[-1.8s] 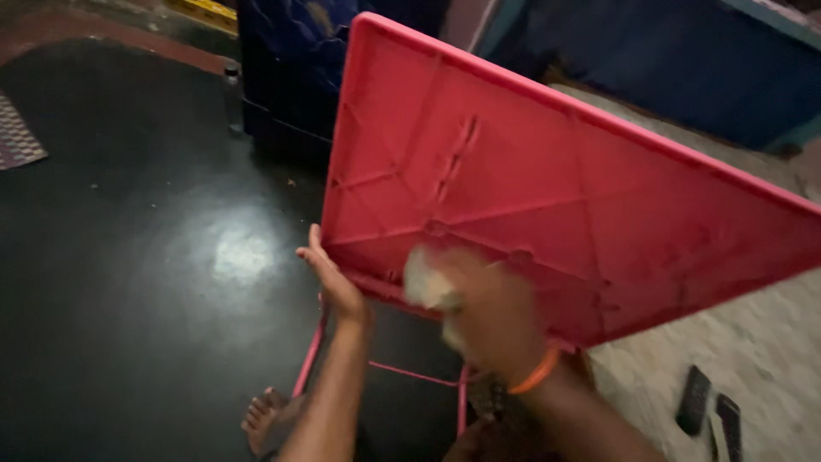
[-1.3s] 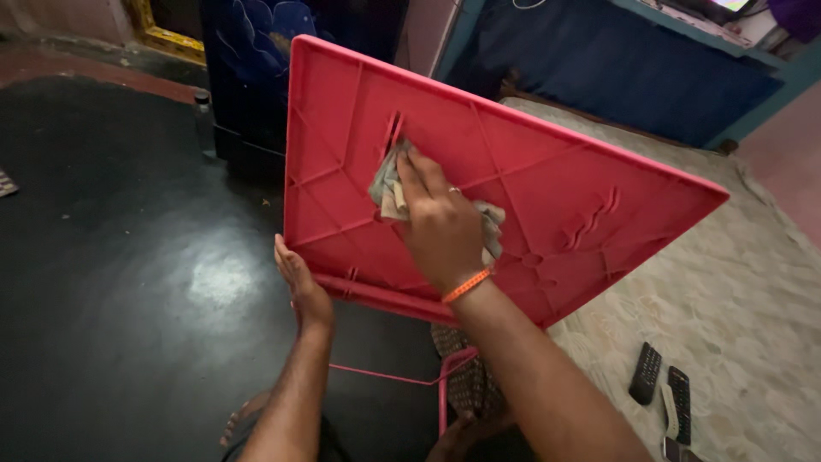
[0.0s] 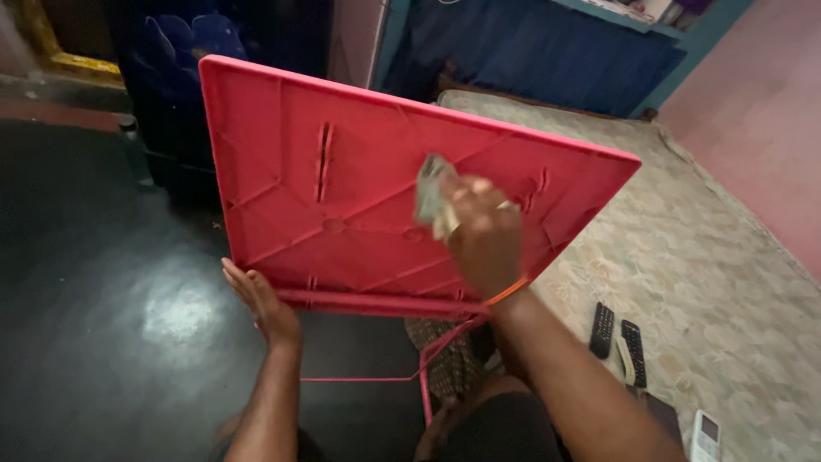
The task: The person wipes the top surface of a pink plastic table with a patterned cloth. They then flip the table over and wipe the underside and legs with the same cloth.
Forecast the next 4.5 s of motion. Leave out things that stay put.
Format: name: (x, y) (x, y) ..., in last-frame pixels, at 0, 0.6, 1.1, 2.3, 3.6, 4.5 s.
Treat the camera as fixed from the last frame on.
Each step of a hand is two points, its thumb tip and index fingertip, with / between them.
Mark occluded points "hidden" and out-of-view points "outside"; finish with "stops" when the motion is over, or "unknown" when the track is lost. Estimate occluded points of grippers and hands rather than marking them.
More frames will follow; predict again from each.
grey-green patterned cloth: (436, 199) (430, 212) (435, 261) (509, 216) (530, 258) (550, 284)
right hand: (447, 207)/(447, 188) (430, 217)/(430, 190) (441, 241)/(436, 217) (515, 221)/(511, 199) (530, 239)/(527, 225) (580, 250)/(590, 238)

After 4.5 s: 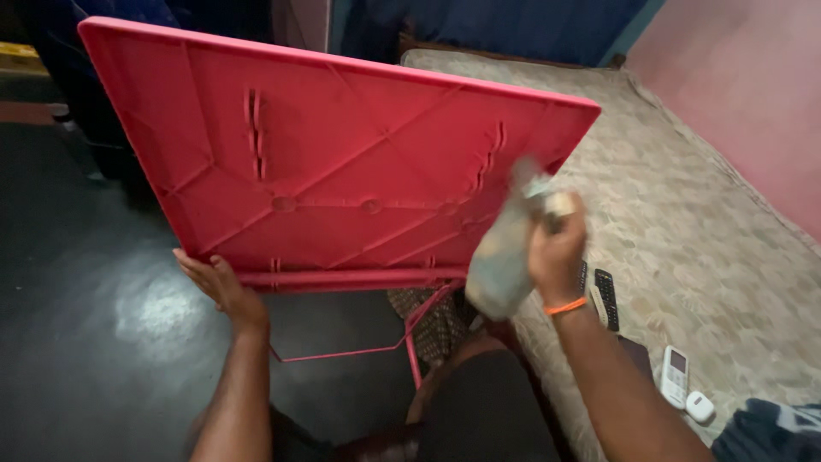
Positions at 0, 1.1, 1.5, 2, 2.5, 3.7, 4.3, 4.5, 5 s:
grey-green patterned cloth: (513, 241) (528, 160) (493, 206) (582, 181) (509, 210) (524, 186) (538, 179) (538, 170) (537, 183)
right hand: (540, 204)/(549, 191) (538, 140)/(545, 109) (496, 191)/(510, 180) (605, 157)/(624, 127) (530, 210)/(525, 161) (543, 154)/(567, 111) (556, 145)/(573, 117) (559, 140)/(573, 109) (547, 159)/(563, 119)

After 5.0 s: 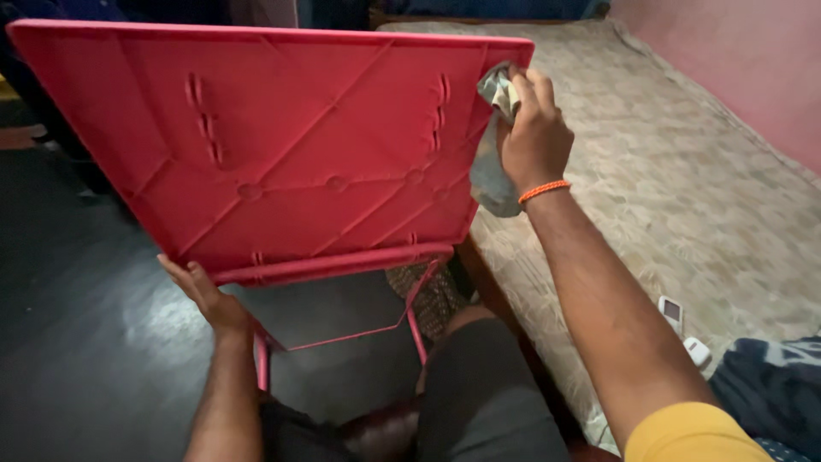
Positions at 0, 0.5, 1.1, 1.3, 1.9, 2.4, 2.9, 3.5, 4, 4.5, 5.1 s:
pink plastic folding table: (304, 146) (300, 156) (310, 143) (311, 139) (314, 142) (327, 145) (327, 149) (303, 149) (305, 154) (277, 142) (297, 165)
grey-green patterned cloth: (495, 139) (504, 146) (454, 176) (431, 200) (389, 178) (379, 267) (323, 269) (158, 295) (215, 304) (328, 267) (515, 233)
left hand: (190, 264)/(159, 255) (214, 263)/(160, 263) (245, 259)/(164, 263) (251, 257)/(170, 259) (250, 252)/(169, 257) (251, 256)/(171, 259) (290, 264)/(247, 249) (114, 274)/(88, 290) (260, 248)/(229, 241) (342, 269)/(337, 258) (364, 286)/(346, 245)
right hand: (503, 112)/(512, 68) (520, 101)/(524, 65) (463, 164)/(469, 129) (431, 198)/(437, 168) (399, 197)/(389, 168) (392, 275)/(374, 250) (330, 261)/(328, 238) (354, 276)/(342, 280) (358, 261)/(349, 264) (335, 293)/(339, 265) (508, 248)/(514, 239)

